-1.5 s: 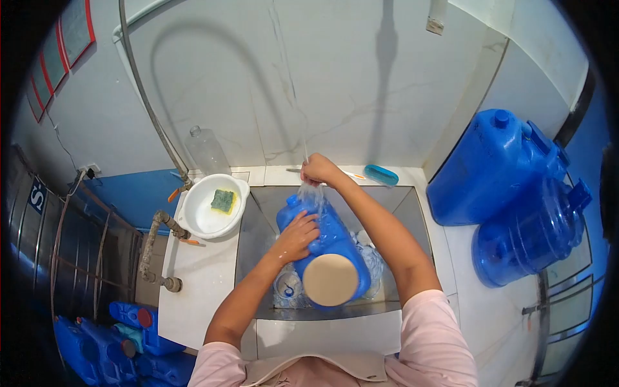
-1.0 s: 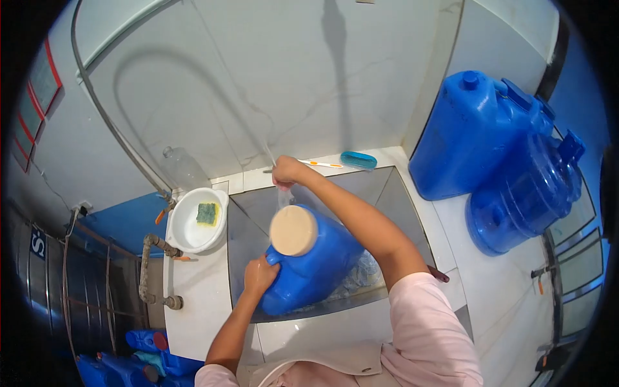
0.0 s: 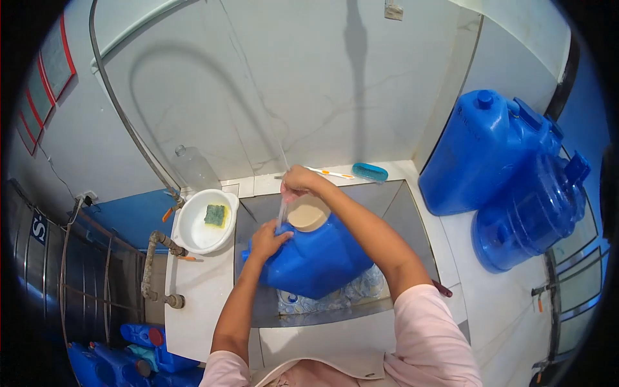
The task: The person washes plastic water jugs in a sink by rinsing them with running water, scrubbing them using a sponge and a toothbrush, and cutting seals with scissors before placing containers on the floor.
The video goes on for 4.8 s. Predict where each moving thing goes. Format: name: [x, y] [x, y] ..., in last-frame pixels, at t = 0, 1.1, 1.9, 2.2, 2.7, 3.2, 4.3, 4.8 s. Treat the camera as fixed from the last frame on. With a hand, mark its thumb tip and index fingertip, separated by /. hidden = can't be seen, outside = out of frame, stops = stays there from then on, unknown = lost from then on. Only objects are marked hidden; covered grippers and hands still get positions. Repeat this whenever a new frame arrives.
blue water jug with beige cap: [311, 253] [287, 264] [250, 256] [249, 256] [246, 257] [240, 251] [242, 260] [239, 264]
white and orange toothbrush: [331, 173] [378, 198] [368, 225] [354, 234] [361, 220] [359, 221] [360, 218] [363, 231]
left hand: [291, 233]/[280, 221] [210, 270]/[200, 257] [153, 264]/[144, 254] [153, 266]/[144, 255] [152, 265]/[142, 253] [149, 262]/[140, 249] [152, 269]/[140, 256] [151, 276]/[139, 262]
right hand: [285, 187]/[282, 192] [389, 208]/[385, 202] [384, 239]/[371, 230] [384, 238]/[371, 229] [384, 228]/[371, 221] [374, 229]/[367, 219] [378, 224]/[366, 219] [382, 237]/[371, 229]

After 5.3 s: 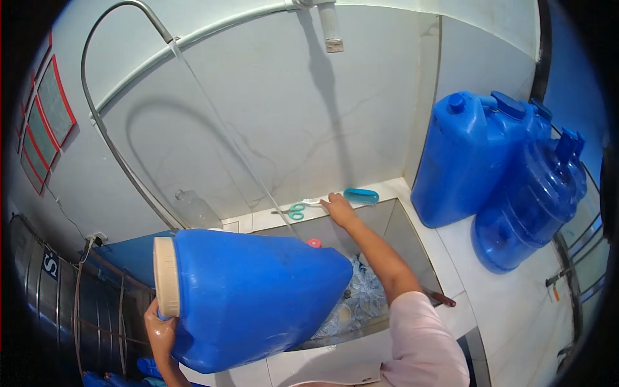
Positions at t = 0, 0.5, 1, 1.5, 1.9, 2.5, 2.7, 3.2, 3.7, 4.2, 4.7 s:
blue water jug with beige cap: [251, 293] [267, 292] [262, 295] [257, 297] [260, 292] [258, 292] [255, 291] [252, 294] [251, 296] [252, 296] [263, 291]
teal scrub brush: [362, 196] [362, 196] [362, 196] [362, 196] [357, 195] hidden hidden hidden [327, 239] [333, 250] [356, 198]
left hand: [177, 315]/[173, 300] [219, 309]/[208, 289] [220, 311]/[207, 291] [214, 317]/[204, 299] [211, 317]/[206, 299] [200, 318]/[198, 301] [196, 317]/[195, 301] [194, 318]/[195, 302] [192, 317]/[194, 301] [192, 319]/[191, 301] [205, 308]/[204, 290]
right hand: [329, 208]/[321, 202] [281, 220]/[284, 221] [278, 225]/[282, 223] [279, 218]/[281, 220] [363, 195]/[361, 187] [320, 275]/[316, 275] [319, 266]/[314, 268] [324, 252]/[318, 258] [330, 234]/[320, 239] [330, 240]/[322, 247] [363, 199]/[364, 193]

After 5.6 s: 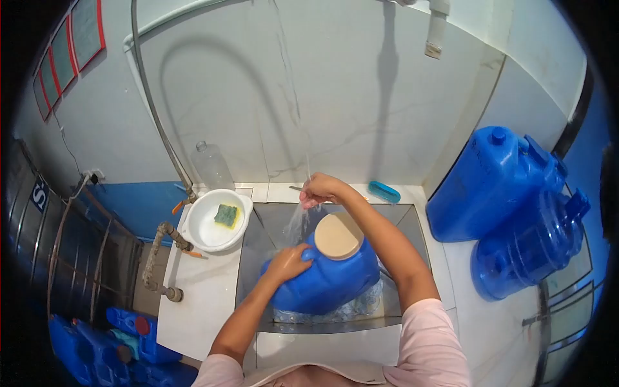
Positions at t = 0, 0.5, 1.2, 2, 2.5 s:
blue water jug with beige cap: [326, 270] [326, 257] [323, 277] [313, 292] [335, 301]
left hand: [308, 264]/[308, 246] [324, 225]/[316, 213] [323, 258]/[325, 248] [201, 206]/[184, 205] [206, 200]/[197, 197]
right hand: [302, 193]/[300, 199] [305, 194]/[306, 200] [313, 245]/[322, 244] [324, 295]/[327, 285] [335, 311]/[341, 301]

